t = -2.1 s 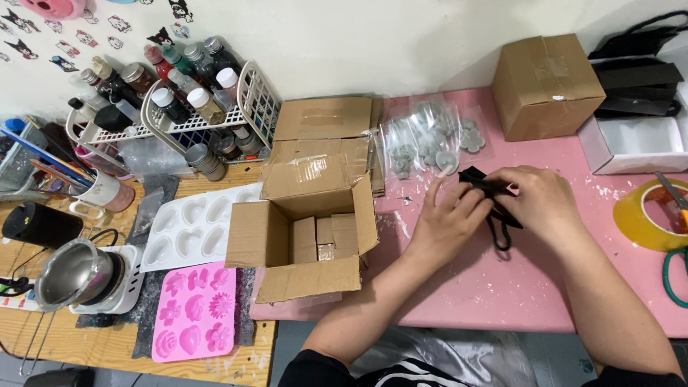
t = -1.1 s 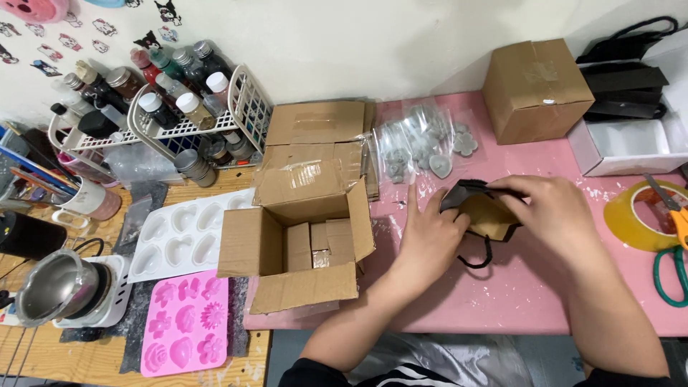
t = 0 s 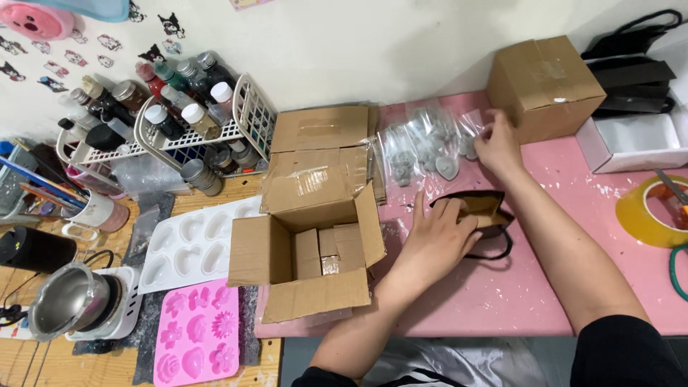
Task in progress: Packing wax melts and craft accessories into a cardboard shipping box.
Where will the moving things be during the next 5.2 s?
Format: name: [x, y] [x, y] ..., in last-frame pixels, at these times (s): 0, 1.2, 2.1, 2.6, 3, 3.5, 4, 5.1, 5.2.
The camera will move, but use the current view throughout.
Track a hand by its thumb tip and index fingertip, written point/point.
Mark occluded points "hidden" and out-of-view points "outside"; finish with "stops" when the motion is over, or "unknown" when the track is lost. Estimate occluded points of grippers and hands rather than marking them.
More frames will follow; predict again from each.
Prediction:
small black paper gift bag: [478, 214] [460, 199] [469, 205] [465, 201] [464, 197] [467, 201] [468, 204] [486, 183] [500, 181]
bagged flower-shaped wax melt: [471, 142] [457, 190] hidden hidden hidden hidden hidden hidden hidden
bagged heart-shaped wax melt: [446, 167] [446, 167] [441, 168] [463, 146] [461, 153] [474, 186] hidden hidden hidden
brown cardboard shipping box: [315, 247] [315, 247] [315, 247] [315, 247] [315, 247] [315, 247] [315, 247] [320, 253] [349, 252]
left hand: [475, 238]/[468, 225] [456, 220]/[453, 209] [458, 224]/[460, 193] [454, 225]/[457, 212] [450, 220]/[459, 203] [453, 224]/[461, 210] [454, 222]/[459, 202] [404, 307]/[364, 261] [434, 320]/[395, 263]
right hand: [478, 136]/[488, 112] [479, 187]/[476, 180] [444, 160]/[458, 140] [480, 130]/[480, 115] [495, 150]/[494, 143] [516, 176]/[509, 167] [475, 202]/[475, 163] [505, 183]/[518, 163] [522, 180]/[526, 147]

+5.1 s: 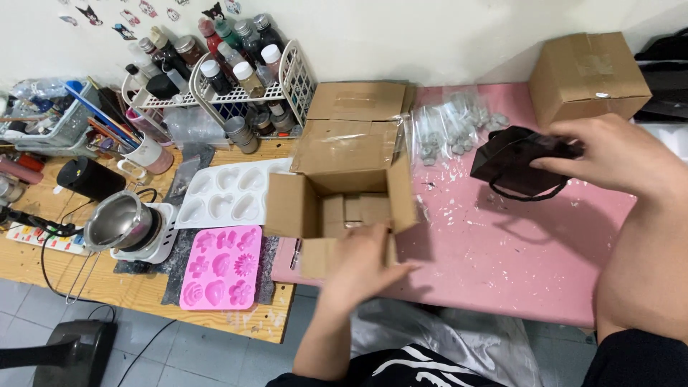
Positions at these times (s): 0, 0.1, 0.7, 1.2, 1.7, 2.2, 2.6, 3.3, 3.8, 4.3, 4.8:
small black paper gift bag: [520, 162] [535, 157] [505, 208] [483, 208] [485, 218] [476, 204] [476, 204] [476, 204] [476, 204] hidden hidden
brown cardboard shipping box: [348, 210] [376, 212] [481, 226] [488, 217] [501, 211] [491, 207] [483, 208] [492, 206] [491, 215] stops
left hand: [420, 267]/[389, 222] [447, 280]/[418, 226] [579, 350]/[567, 296] [415, 223]/[422, 225] [436, 235]/[445, 232] [417, 221]/[415, 205] [423, 233]/[407, 189] [453, 168]/[417, 109] [438, 202]/[469, 180] [435, 223]/[469, 195] [448, 202]/[461, 200]
right hand: [540, 168]/[556, 151] [557, 164]/[567, 133] [516, 204]/[523, 175] [500, 196]/[493, 186] [508, 214]/[515, 197] [584, 182]/[584, 139] [560, 304]/[557, 202] [513, 238]/[514, 230] [514, 243]/[521, 229] [524, 226]/[535, 229] [525, 226]/[543, 222]

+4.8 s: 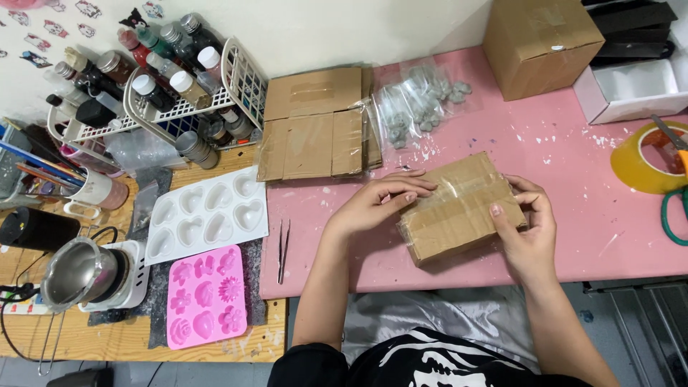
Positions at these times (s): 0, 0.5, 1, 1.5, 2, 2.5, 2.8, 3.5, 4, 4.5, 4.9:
left hand: [414, 199]/[427, 195] [435, 202]/[428, 199] [435, 202]/[422, 171] [430, 201]/[424, 176] [428, 201]/[425, 183] [421, 201]/[428, 181] [425, 202]/[431, 181] [426, 203]/[429, 181] [399, 230]/[396, 227] [421, 232]/[386, 199] [406, 224]/[407, 216]
right hand: [495, 208]/[511, 202] [493, 211]/[515, 184] [466, 234]/[455, 204] [459, 227]/[448, 208] [458, 222]/[452, 204] [444, 228]/[430, 207] [439, 239]/[428, 212] [460, 224]/[451, 205] [450, 231]/[424, 215] [426, 244]/[427, 212] [436, 243]/[428, 211]

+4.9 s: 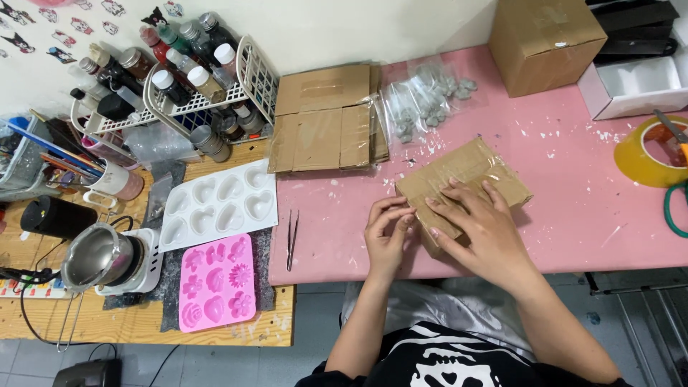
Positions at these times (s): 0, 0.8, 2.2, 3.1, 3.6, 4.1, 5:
brown cardboard shipping box: [462, 193] [463, 185] [466, 208] [533, 179] [524, 147] [538, 142] outside
left hand: [410, 218]/[411, 210] [440, 236]/[437, 223] [426, 223]/[450, 197] [492, 118]/[488, 91] [461, 128]/[458, 107] [466, 129]/[458, 105] [451, 191]/[450, 162]
right hand: [438, 235]/[431, 204] [449, 247]/[452, 227] [487, 227]/[466, 201] [521, 227]/[549, 186] [511, 195]/[540, 147] [517, 191]/[553, 144] [528, 24]/outside

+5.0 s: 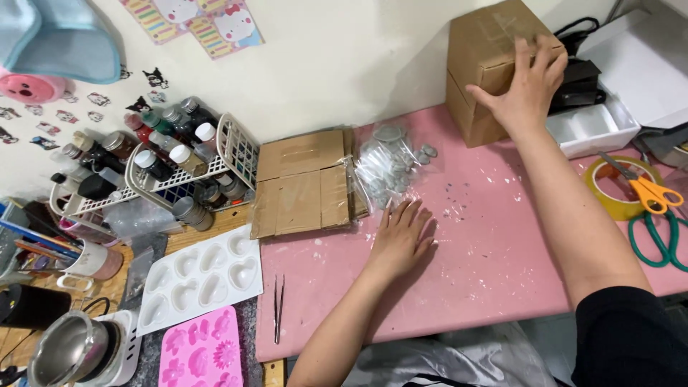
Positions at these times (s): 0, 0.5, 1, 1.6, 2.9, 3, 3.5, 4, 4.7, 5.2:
brown cardboard shipping box: [502, 52] [501, 66] stops
foldable taped cardboard box: [302, 182] [302, 182] [297, 187] [281, 166] [347, 163] [379, 182] [409, 200] [449, 208] [442, 215] [431, 218]
pile of bagged grey wax melts: [388, 166] [389, 172] [392, 164] [392, 161] [375, 161] stops
left hand: [432, 241]/[428, 214] [368, 224]/[357, 187] [343, 233]/[335, 200] [304, 191]/[296, 174] [254, 222]/[262, 214] [274, 216]/[280, 213] [328, 220]/[344, 199] [409, 265]/[395, 198] [413, 248]/[383, 195] [363, 230]/[374, 197]
right hand: [476, 92]/[517, 47] [389, 220]/[389, 184] [388, 207]/[377, 184] [386, 209]/[375, 184] [423, 170]/[452, 125] [445, 170]/[460, 133] [481, 176]/[457, 165] [514, 181]/[495, 137] [524, 194]/[503, 139] [503, 195]/[513, 153]

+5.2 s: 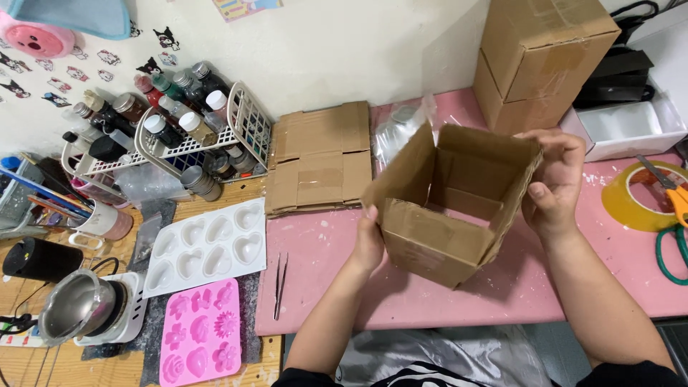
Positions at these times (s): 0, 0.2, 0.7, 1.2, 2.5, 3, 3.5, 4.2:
foldable taped cardboard box: [451, 204] [446, 207] [469, 215] [468, 229] [452, 221] [478, 198] [478, 230] [471, 239]
left hand: [377, 211]/[390, 177] [374, 195]/[382, 186] [405, 241]/[412, 184] [393, 277]/[450, 224] [419, 262]/[380, 226] [434, 213]/[372, 169] [440, 223]/[438, 188] [446, 252]/[451, 203]
right hand: [532, 186]/[547, 140] [529, 202]/[540, 167] [502, 195]/[534, 149] [506, 183]/[534, 126] [479, 233]/[473, 207] [613, 200]/[632, 140] [527, 224]/[540, 193] [498, 233]/[548, 195]

